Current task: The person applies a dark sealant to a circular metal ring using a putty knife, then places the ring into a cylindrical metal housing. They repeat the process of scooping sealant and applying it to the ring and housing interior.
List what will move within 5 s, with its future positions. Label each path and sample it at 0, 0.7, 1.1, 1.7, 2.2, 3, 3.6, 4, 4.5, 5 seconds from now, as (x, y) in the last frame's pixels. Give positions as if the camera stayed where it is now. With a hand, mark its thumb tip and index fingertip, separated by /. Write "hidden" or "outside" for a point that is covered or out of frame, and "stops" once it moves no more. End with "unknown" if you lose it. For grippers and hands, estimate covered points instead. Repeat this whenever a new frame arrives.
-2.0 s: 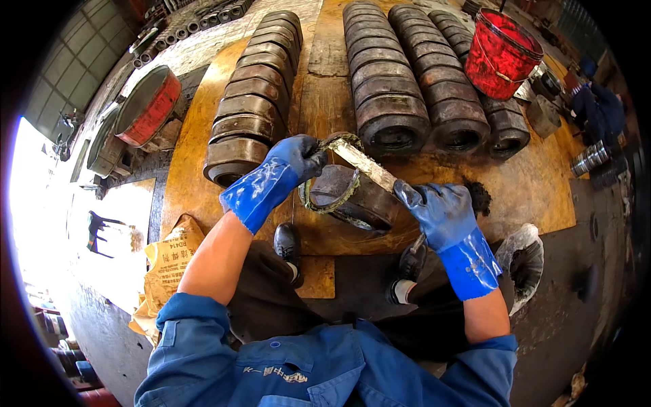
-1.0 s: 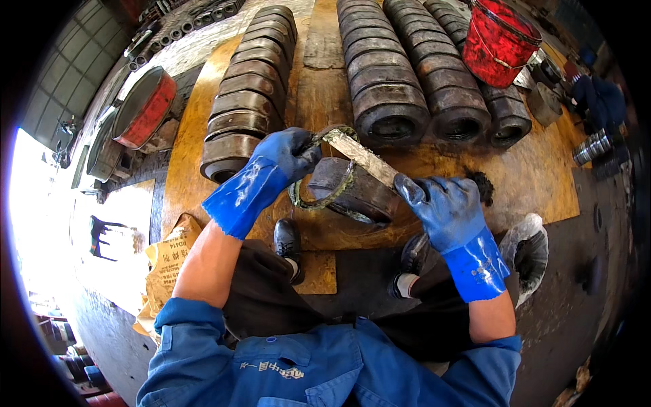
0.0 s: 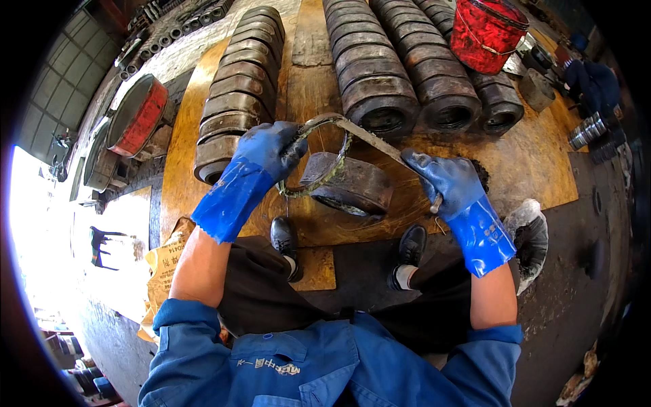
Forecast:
thin metal ring: (314, 156) (303, 134) (290, 123) (286, 98) (285, 88) (302, 87) (311, 85) (323, 88) (310, 89) (299, 97)
long metal putty knife: (387, 149) (392, 143) (378, 157) (360, 165) (356, 163) (353, 169) (356, 171) (355, 172) (362, 159) (378, 144)
left hand: (302, 147)/(297, 142) (280, 120)/(285, 125) (266, 113)/(273, 114) (254, 97)/(258, 93) (243, 96)/(251, 88) (245, 96)/(257, 90) (256, 103)/(264, 94) (260, 102)/(276, 94) (260, 107)/(274, 96) (248, 120)/(259, 103)
right hand: (432, 181)/(410, 153) (416, 160)/(408, 154) (397, 171)/(388, 169) (384, 180)/(370, 180) (382, 176)/(364, 176) (388, 167)/(369, 172) (391, 166)/(369, 168) (390, 169)/(366, 171) (403, 163)/(377, 169) (414, 151)/(389, 162)

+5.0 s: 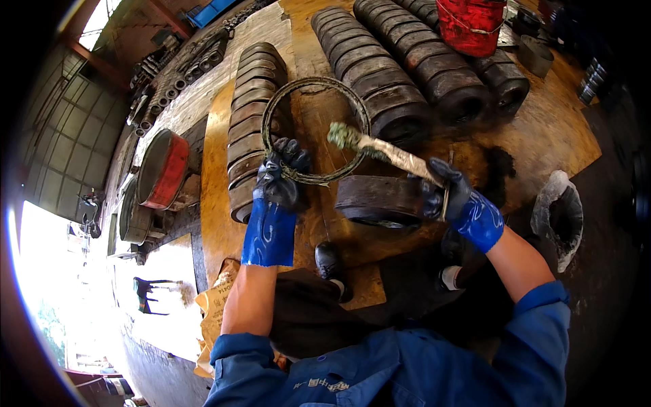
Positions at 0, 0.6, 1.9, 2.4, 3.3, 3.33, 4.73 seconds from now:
thin metal ring: (316, 130) (284, 138) (280, 141) (279, 140) (293, 118) (290, 119) (309, 149)
long metal putty knife: (399, 159) (554, 92) (554, 258) (565, 259) (610, 211) (608, 194) (396, 129)
left hand: (274, 161)/(281, 143) (256, 169)/(268, 158) (256, 174)/(267, 166) (252, 173)/(264, 166) (262, 157)/(276, 148) (260, 156)/(274, 146) (265, 148)/(276, 143)
right hand: (433, 158)/(412, 174) (579, 114)/(567, 114) (551, 277)/(552, 272) (566, 273)/(562, 269) (606, 241)/(602, 225) (605, 224)/(600, 209) (449, 139)/(423, 146)

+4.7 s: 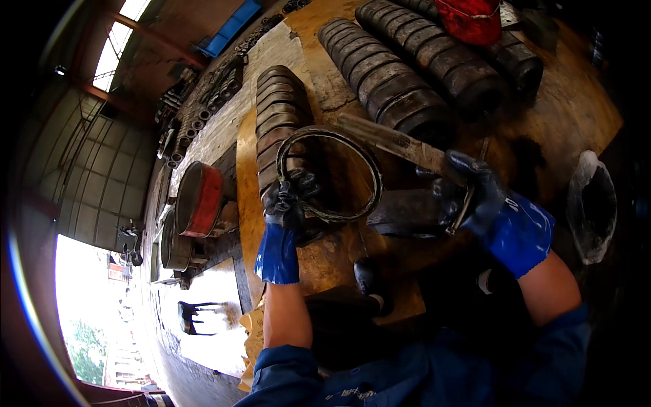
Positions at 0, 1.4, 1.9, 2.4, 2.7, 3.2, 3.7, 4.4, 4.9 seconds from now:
thin metal ring: (329, 174) (348, 161) (298, 146) (302, 146) (311, 146) (346, 156) (376, 183) (365, 176) (382, 194)
long metal putty knife: (405, 149) (408, 147) (384, 175) (388, 175) (399, 162) (416, 148) (422, 167) (440, 145) (421, 155)
left hand: (285, 180)/(296, 172) (307, 181)/(317, 169) (297, 193)/(296, 178) (286, 187)/(288, 173) (285, 181)/(292, 171) (299, 179)/(310, 169) (330, 185)/(345, 180) (325, 176)/(338, 172) (350, 184)/(364, 180)
right hand: (460, 150)/(435, 161) (445, 161)/(421, 166) (430, 184)/(404, 197) (432, 183)/(408, 192) (444, 173)/(418, 179) (470, 165)/(449, 168) (475, 169)/(456, 181) (493, 156)/(475, 165) (478, 163)/(458, 175)

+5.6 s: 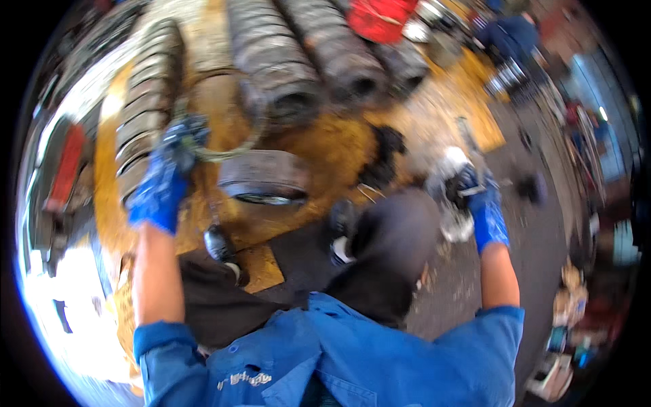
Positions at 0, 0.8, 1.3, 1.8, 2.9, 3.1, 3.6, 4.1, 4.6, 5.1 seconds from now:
thin metal ring: (221, 115) (203, 122) (210, 100) (166, 79) (213, 108) (220, 104) (252, 101) (264, 101) (255, 105) (224, 107)
long metal putty knife: (471, 149) (460, 231) (460, 245) (477, 101) (270, 97) (281, 114) (283, 105) (278, 112) (266, 118) (281, 124)
left hand: (189, 134)/(197, 122) (168, 133)/(182, 119) (167, 126)/(181, 115) (143, 120)/(153, 108) (183, 120)/(192, 115) (190, 121)/(197, 113) (221, 144)/(222, 125) (238, 105)/(221, 100) (232, 113)/(221, 117) (207, 113)/(201, 116)
right hand: (477, 169)/(468, 165) (467, 255)/(468, 247) (464, 259)/(457, 254) (491, 141)/(478, 135) (322, 110)/(299, 119) (322, 117)/(302, 127) (322, 116)/(299, 122) (308, 127)/(288, 129) (289, 134)/(275, 132) (294, 158)/(294, 136)

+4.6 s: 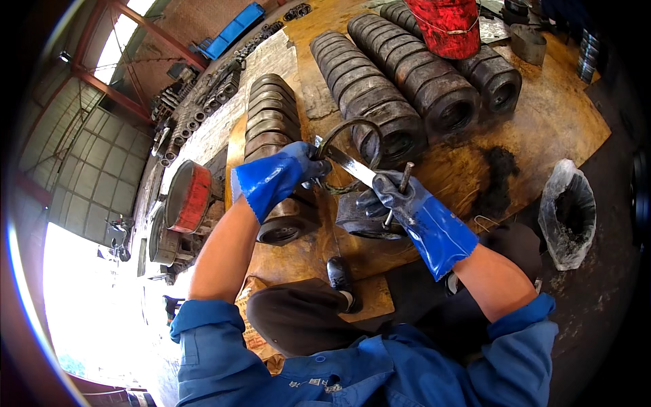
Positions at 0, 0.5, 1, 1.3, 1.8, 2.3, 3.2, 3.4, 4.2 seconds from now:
thin metal ring: (349, 156) (326, 159) (346, 166) (285, 144) (244, 191) (254, 183) (293, 174) (297, 180) (326, 192)
long metal putty knife: (356, 169) (368, 172) (385, 140) (376, 127) (319, 174) (325, 187) (342, 173) (344, 173) hidden
left hand: (329, 167)/(322, 170) (312, 166)/(308, 168) (319, 173)/(321, 177) (280, 178)/(291, 171) (285, 184)/(288, 175) (293, 180)/(300, 167) (287, 173)/(289, 171) (269, 168)/(271, 164) (296, 175)/(300, 163)
right hand: (377, 181)/(368, 179) (383, 202)/(383, 182) (396, 170)/(391, 158) (402, 149)/(389, 155) (367, 193)/(351, 191) (366, 203)/(356, 204) (394, 195)/(379, 202) (399, 190)/(381, 201) unknown

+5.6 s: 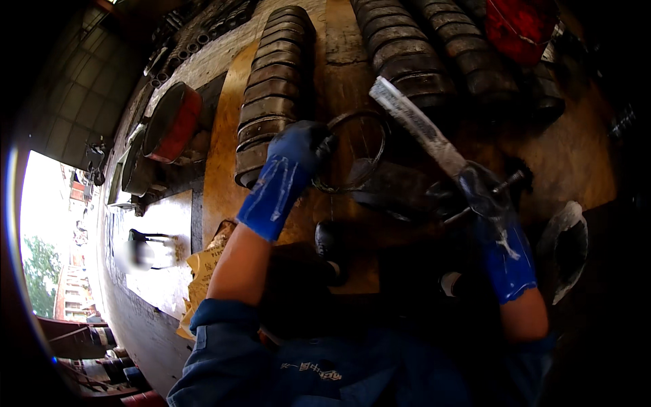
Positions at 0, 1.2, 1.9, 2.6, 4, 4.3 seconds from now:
thin metal ring: (349, 151) (344, 145) (323, 106) (324, 110) (311, 74) (314, 81)
long metal putty knife: hidden (425, 175) (390, 178) (395, 170) (383, 157) (411, 127)
left hand: (332, 140)/(325, 137) (316, 126)/(320, 132) (288, 103)/(297, 103) (298, 124)/(303, 122) (294, 113)/(305, 102) (299, 121)/(301, 109)

